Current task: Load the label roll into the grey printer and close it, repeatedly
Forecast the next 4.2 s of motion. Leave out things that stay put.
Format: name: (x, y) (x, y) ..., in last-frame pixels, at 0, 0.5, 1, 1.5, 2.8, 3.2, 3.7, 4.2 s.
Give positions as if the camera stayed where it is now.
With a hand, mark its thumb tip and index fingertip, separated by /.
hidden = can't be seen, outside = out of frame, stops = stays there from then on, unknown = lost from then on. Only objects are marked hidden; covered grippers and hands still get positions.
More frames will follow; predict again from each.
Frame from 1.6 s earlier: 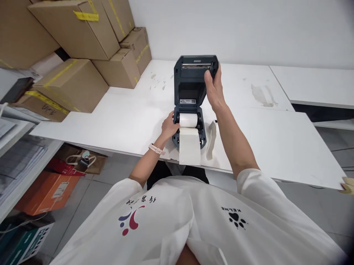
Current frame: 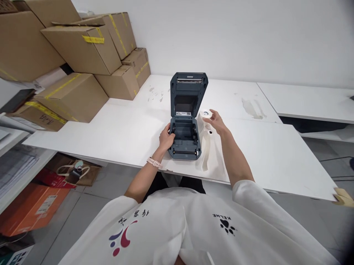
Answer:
grey label printer with hinged lid: (185, 115) (186, 116) (185, 115) (185, 115) (186, 122) (184, 135) stops
small white label roll: (210, 133) (213, 130) (181, 134) (181, 136) (184, 163) stops
left hand: (173, 136)/(171, 123) (174, 136)/(172, 123) (174, 136)/(172, 123) (177, 135)/(172, 122) (181, 159)/(168, 142) (177, 144)/(168, 134) (176, 157)/(172, 155) (184, 162)/(183, 174)
right hand: (205, 121)/(209, 112) (207, 137)/(203, 130) (183, 136)/(179, 130) (179, 156)/(178, 146) (215, 101)/(198, 98) (194, 145)/(191, 133) (197, 145)/(191, 140) (187, 147)/(185, 143)

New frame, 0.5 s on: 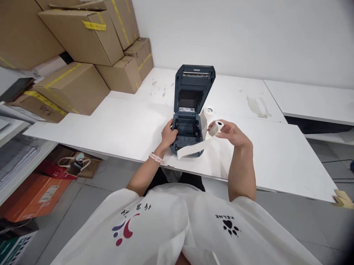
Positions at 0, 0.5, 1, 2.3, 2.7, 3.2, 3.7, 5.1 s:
grey label printer with hinged lid: (189, 111) (189, 110) (188, 110) (190, 117) (188, 130) (188, 131) (188, 132) (189, 112)
small white label roll: (218, 126) (184, 129) (184, 132) (187, 158) (187, 158) (187, 158) (187, 160) (185, 133)
left hand: (176, 131)/(175, 117) (176, 131)/(175, 118) (180, 130)/(175, 117) (183, 154)/(170, 137) (180, 139)/(171, 129) (178, 152)/(174, 150) (186, 158)/(185, 169) (173, 131)/(176, 115)
right hand: (211, 133)/(207, 126) (186, 131)/(182, 125) (182, 151)/(181, 142) (223, 95)/(204, 91) (198, 141)/(195, 128) (200, 141)/(195, 136) (190, 143)/(188, 138) (182, 131)/(181, 131)

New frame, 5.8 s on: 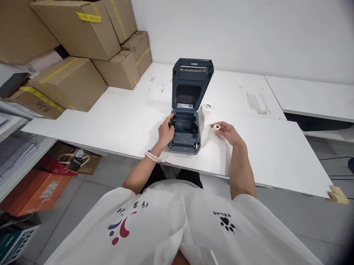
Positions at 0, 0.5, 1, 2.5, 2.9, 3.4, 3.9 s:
grey label printer with hinged lid: (187, 107) (187, 107) (186, 113) (185, 107) (185, 107) (186, 118) (185, 127)
large white label roll: (207, 109) (207, 109) (196, 104) (183, 124) (183, 160) stops
left hand: (172, 127)/(174, 114) (172, 127)/(171, 112) (172, 127)/(170, 112) (172, 125)/(172, 114) (183, 148)/(169, 132) (169, 145)/(158, 134) (177, 137)/(166, 126)
right hand: (213, 131)/(214, 126) (205, 116)/(210, 103) (191, 109)/(190, 98) (170, 154)/(170, 137) (206, 105)/(206, 95) (223, 107)/(199, 102) (196, 140)/(190, 129)

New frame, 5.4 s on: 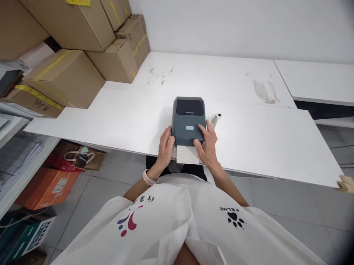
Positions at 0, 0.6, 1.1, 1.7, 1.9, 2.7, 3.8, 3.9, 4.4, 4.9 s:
grey label printer with hinged lid: (189, 121) (189, 121) (191, 112) (189, 99) stops
large white label roll: (187, 155) (187, 155) (187, 155) (187, 155) (187, 116) (221, 92) (213, 98) stops
small white label roll: (218, 116) (218, 116) (218, 116) (218, 116) (218, 116) hidden (196, 109) (186, 114) (185, 121) (186, 122)
left hand: (172, 135)/(171, 126) (172, 134)/(170, 124) (169, 118)/(171, 110) (175, 122)/(175, 111) (175, 123)/(176, 111) (175, 123)/(175, 111) (176, 122)/(175, 110) (176, 122)/(175, 111) (178, 122)/(176, 110) (182, 120)/(176, 110)
right hand: (195, 139)/(197, 124) (201, 140)/(208, 125) (209, 126)/(220, 102) (197, 82)/(204, 57) (183, 121)/(180, 106) (216, 93)/(225, 79) (197, 118)/(191, 109) (189, 118)/(182, 111) (185, 137)/(179, 135) (187, 140)/(183, 139)

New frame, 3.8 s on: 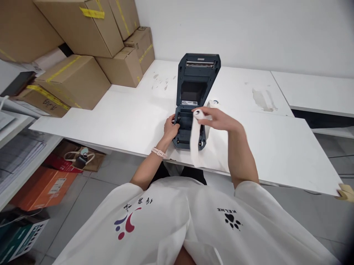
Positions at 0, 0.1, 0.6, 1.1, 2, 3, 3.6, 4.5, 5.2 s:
grey label printer with hinged lid: (192, 103) (191, 104) (192, 103) (191, 104) (191, 103) (192, 114) (191, 124) (190, 125) (192, 111)
small white label roll: (198, 114) (188, 118) (187, 125) (188, 126) (189, 126) (189, 153) stops
left hand: (178, 126)/(177, 115) (178, 126)/(177, 115) (180, 126)/(178, 115) (183, 124)/(178, 115) (185, 125)/(178, 115) (169, 133)/(163, 125) (188, 132)/(175, 120) (180, 146)/(177, 158) (177, 118)/(174, 109)
right hand: (198, 123)/(193, 114) (190, 122)/(184, 116) (187, 141)/(181, 138) (189, 143)/(184, 143) (189, 151)/(181, 144) (230, 91)/(206, 91) (197, 132)/(208, 119) (191, 130)/(207, 114) (215, 110)/(220, 93)

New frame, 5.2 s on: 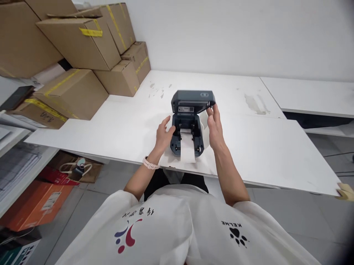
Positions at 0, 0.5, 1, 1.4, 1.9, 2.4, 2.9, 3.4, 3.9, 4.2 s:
large white label roll: (204, 121) (204, 121) (204, 121) (204, 121) (210, 112) (194, 115) (184, 128) stops
small white label roll: (186, 132) (185, 131) (210, 138) (219, 130) (215, 129) stops
left hand: (174, 125)/(171, 116) (176, 132)/(173, 116) (174, 133)/(173, 117) (174, 133)/(173, 117) (174, 133)/(172, 117) (174, 133)/(172, 117) (174, 133)/(172, 117) (174, 133)/(174, 118) (179, 134)/(171, 124) (184, 151)/(170, 138)
right hand: (210, 117)/(213, 100) (189, 120)/(185, 117) (210, 142)/(201, 134) (218, 134)/(217, 127) (205, 115)/(208, 107) (195, 126)/(192, 114) (185, 133)/(183, 124) (178, 158)/(176, 143) (183, 161)/(179, 146) (217, 89)/(217, 77)

